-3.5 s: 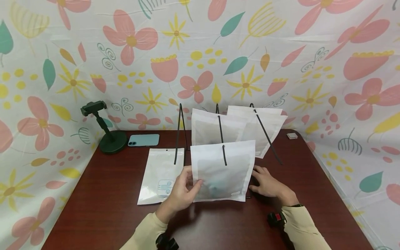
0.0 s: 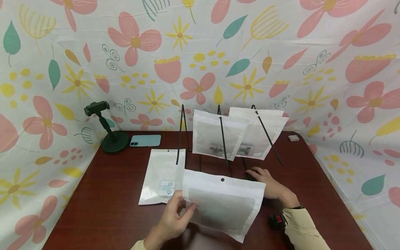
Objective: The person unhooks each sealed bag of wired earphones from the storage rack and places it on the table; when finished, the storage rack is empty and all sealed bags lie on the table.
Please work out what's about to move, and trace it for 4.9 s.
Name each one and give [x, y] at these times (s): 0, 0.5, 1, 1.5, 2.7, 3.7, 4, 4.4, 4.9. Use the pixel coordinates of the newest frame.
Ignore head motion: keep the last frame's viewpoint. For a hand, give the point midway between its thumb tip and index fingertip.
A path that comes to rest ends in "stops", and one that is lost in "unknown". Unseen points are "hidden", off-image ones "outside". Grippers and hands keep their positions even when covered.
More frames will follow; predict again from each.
white sealed bag with teal earphone case: [221, 203] [212, 210] [200, 211] [192, 209] [142, 193] [128, 182] [132, 180] [131, 177] [133, 176]
left hand: [201, 201] [192, 208] [184, 210] [176, 208] [128, 197] [115, 185] [116, 180] [115, 174] [118, 171]

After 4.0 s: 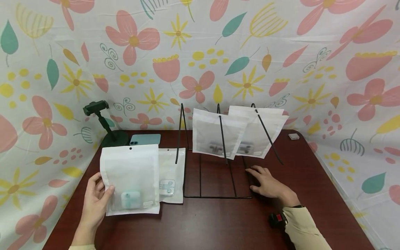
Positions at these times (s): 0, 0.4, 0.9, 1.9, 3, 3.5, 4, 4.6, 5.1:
left hand: [116, 180] [115, 174] [117, 170] [123, 170] [121, 175] [121, 177] [121, 178] [121, 178] [131, 170]

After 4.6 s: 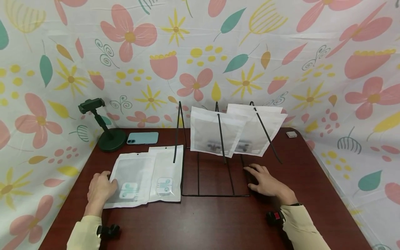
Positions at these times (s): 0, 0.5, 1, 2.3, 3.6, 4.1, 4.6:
left hand: [118, 177] [129, 169] [138, 164] [174, 150] [192, 137] [197, 134] [200, 134]

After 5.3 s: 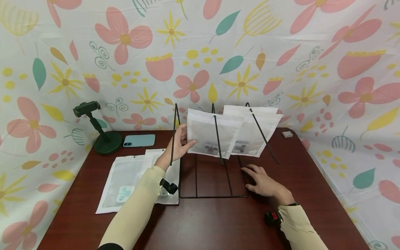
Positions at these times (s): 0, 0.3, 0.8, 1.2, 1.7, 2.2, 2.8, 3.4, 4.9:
white sealed bag with black earphones: [213, 133] [213, 134] [213, 135] [213, 138] [215, 142] [216, 147] [218, 155] [219, 160] [222, 182]
left hand: [199, 133] [201, 134] [202, 138] [201, 140] [202, 146] [203, 152] [204, 161] [204, 167] [204, 187]

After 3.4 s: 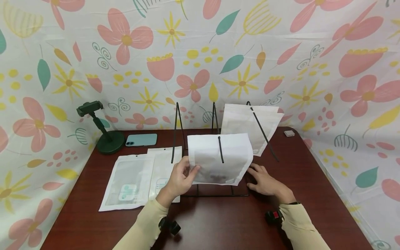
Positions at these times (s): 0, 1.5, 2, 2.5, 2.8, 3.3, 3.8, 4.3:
white sealed bag with black earphones: [219, 159] [222, 180] [222, 183] [217, 187] [215, 188] [206, 191] [192, 191] [179, 190]
left hand: [204, 165] [205, 185] [204, 189] [200, 190] [198, 191] [191, 193] [177, 194] [164, 195]

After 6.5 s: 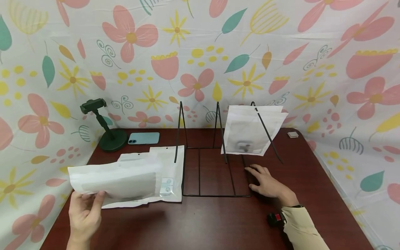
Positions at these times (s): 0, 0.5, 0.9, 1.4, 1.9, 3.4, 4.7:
white sealed bag with black earphones: [117, 181] [106, 181] [97, 181] [95, 179] [96, 182] [90, 187] [90, 191]

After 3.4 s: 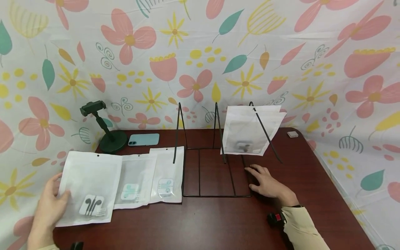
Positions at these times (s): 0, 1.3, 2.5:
left hand: [69, 181] [73, 186] [85, 184]

